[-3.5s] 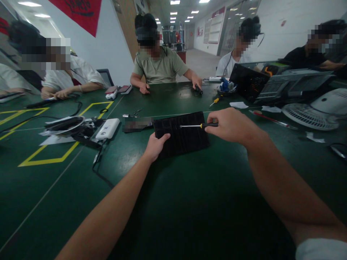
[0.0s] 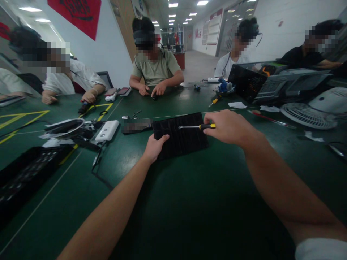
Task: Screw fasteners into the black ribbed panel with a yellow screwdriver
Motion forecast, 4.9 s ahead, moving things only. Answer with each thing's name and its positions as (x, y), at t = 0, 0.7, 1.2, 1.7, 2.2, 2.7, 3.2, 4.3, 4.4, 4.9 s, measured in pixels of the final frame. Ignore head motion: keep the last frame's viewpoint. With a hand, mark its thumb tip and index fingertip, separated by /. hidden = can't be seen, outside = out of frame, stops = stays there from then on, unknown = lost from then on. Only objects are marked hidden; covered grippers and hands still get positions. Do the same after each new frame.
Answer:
yellow and black screwdriver: (201, 126) (201, 127) (201, 127) (201, 127) (201, 128) (209, 109) (253, 120) (274, 126) stops
black ribbed panel: (179, 135) (180, 135) (180, 135) (180, 135) (180, 136) (180, 135) (181, 135) (202, 121) (203, 120) (234, 115)
small black mounting bracket: hidden hidden hidden hidden hidden hidden hidden (191, 126) (192, 126) (224, 122)
small silver screw: (179, 128) (180, 127) (180, 127) (179, 127) (180, 129) (180, 127) (180, 128) (200, 115) (201, 115) hidden
left hand: (170, 135)/(166, 133) (170, 136)/(166, 133) (170, 136)/(166, 134) (170, 136)/(166, 134) (169, 136)/(166, 133) (170, 136)/(167, 133) (170, 135)/(168, 132) (168, 133)/(174, 132) (169, 134)/(174, 132) (172, 136)/(175, 135)
right hand: (206, 129)/(206, 127) (203, 125)/(209, 130) (206, 129)/(208, 128) (206, 129)/(208, 129) (205, 128)/(208, 130) (213, 111)/(215, 113) (251, 123)/(254, 122) (202, 143)/(200, 134) (209, 141)/(208, 134) (238, 128)/(244, 126)

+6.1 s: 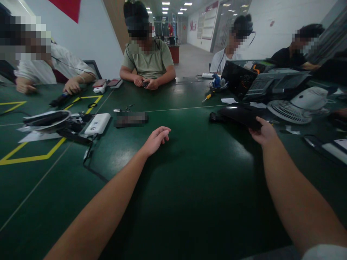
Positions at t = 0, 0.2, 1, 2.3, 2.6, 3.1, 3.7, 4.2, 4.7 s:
black ribbed panel: (244, 112) (247, 114) (179, 146) (178, 153) (180, 156) (179, 164) stops
small black mounting bracket: (217, 118) (217, 118) (217, 118) (215, 119) (195, 122) (180, 129) stops
left hand: (168, 131)/(170, 132) (169, 131)/(170, 132) (162, 127)/(159, 126) (165, 133)/(163, 132) (167, 139)/(163, 135) (167, 143)/(166, 138) (166, 139)/(167, 139) stops

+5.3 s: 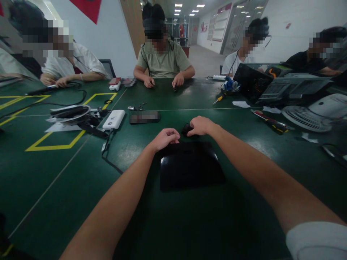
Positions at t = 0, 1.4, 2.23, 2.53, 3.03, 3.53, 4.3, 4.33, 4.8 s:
black ribbed panel: (191, 165) (191, 165) (191, 165) (191, 165) (192, 164) (202, 136) (195, 129) (193, 129) (187, 131)
small black mounting bracket: (189, 130) (192, 142) (195, 148) (195, 148) (188, 135) (181, 124) (180, 127) (178, 127) hidden
left hand: (180, 138)/(179, 138) (180, 137)/(179, 138) (181, 129)/(179, 129) (206, 148)/(203, 136) (197, 150)/(197, 148) (186, 121)/(182, 126) (185, 120)/(182, 121) (185, 119)/(182, 120) (180, 104)/(182, 121)
right hand: (188, 135)/(193, 131) (189, 157)/(191, 148) (207, 147)/(196, 134) (212, 134)/(206, 131) (213, 134)/(208, 131) (209, 135)/(204, 133) (197, 144)/(198, 124) (196, 144)/(198, 124) (193, 146)/(194, 126)

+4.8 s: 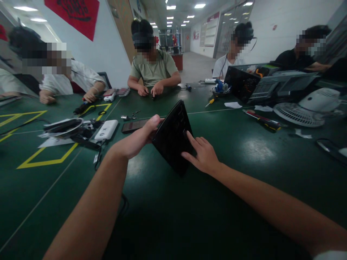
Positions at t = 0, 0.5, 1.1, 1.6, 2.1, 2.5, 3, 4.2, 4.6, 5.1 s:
black ribbed panel: (175, 137) (173, 139) (174, 143) (175, 144) stops
left hand: (161, 113)/(168, 128) (156, 128)/(161, 136) (150, 149)/(157, 142) (151, 153)/(162, 143) (153, 151)/(160, 143) (156, 143)/(161, 140) (157, 143)/(161, 143) (157, 145)/(163, 141) (156, 146)/(162, 142) (155, 146)/(160, 143)
right hand: (182, 153)/(184, 131) (187, 144)/(194, 122) (193, 138)/(199, 129) (194, 138)/(200, 130) (204, 132)/(203, 128) (210, 131)/(211, 124) (179, 137)/(178, 127) (175, 137)/(172, 132) (204, 122)/(204, 117) (252, 125)/(261, 118)

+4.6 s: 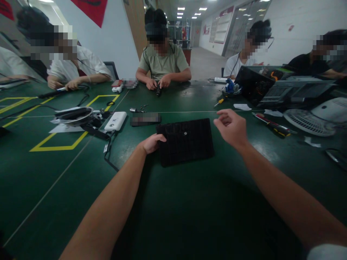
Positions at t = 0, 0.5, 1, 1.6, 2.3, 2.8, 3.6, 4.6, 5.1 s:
yellow and black screwdriver: (274, 128) (274, 128) (266, 128) (249, 124) (229, 105) (223, 114) (215, 115) (209, 118) (208, 120)
black ribbed panel: (186, 142) (184, 142) (184, 142) (186, 136) (184, 130) stops
small silver screw: (185, 134) (184, 133) (184, 133) (186, 129) (184, 123) stops
left hand: (166, 141)/(171, 137) (164, 141)/(169, 138) (168, 139)/(169, 134) (175, 135)/(171, 128) stops
right hand: (216, 121)/(216, 116) (260, 129)/(270, 122) (259, 131)/(262, 129) (245, 126)/(246, 126) (227, 115)/(225, 111) (222, 120)/(218, 119) (218, 121)/(209, 120) (213, 122)/(207, 121) (211, 122)/(207, 121)

